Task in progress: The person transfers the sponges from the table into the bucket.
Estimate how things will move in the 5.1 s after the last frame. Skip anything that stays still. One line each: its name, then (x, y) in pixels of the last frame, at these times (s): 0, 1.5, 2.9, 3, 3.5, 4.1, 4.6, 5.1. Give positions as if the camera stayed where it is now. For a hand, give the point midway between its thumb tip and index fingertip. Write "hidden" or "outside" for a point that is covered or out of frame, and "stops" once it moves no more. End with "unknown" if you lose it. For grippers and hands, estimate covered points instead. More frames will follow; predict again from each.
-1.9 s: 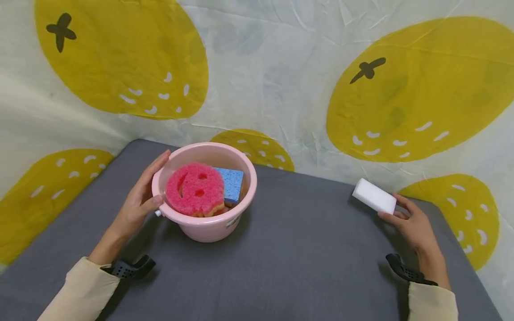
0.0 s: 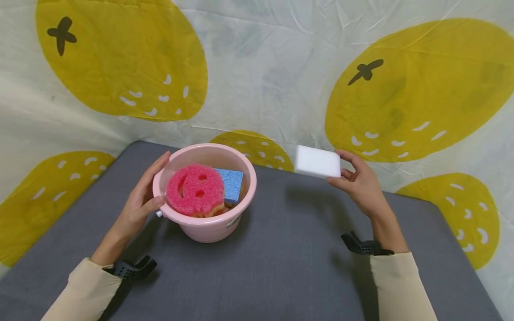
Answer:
white rectangular sponge: (317, 162) (251, 143) (226, 154) (225, 155) (223, 153) (225, 148) (223, 158) (219, 162)
right hand: (336, 165) (271, 141) (231, 145) (229, 147) (226, 149) (228, 134) (225, 138) (227, 152)

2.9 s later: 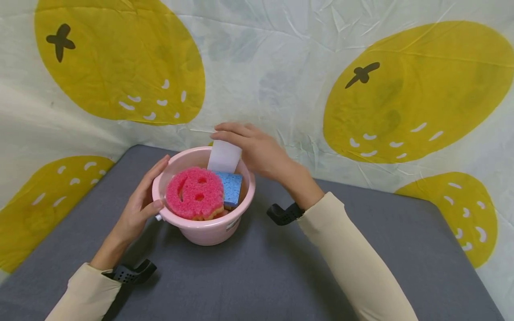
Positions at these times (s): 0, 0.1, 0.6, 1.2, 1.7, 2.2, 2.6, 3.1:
white rectangular sponge: (224, 157) (223, 158) (221, 156) (224, 151) (222, 160) (217, 165) (214, 167) hidden
right hand: (229, 148) (228, 150) (224, 152) (226, 137) (223, 141) (226, 155) (226, 160) unknown

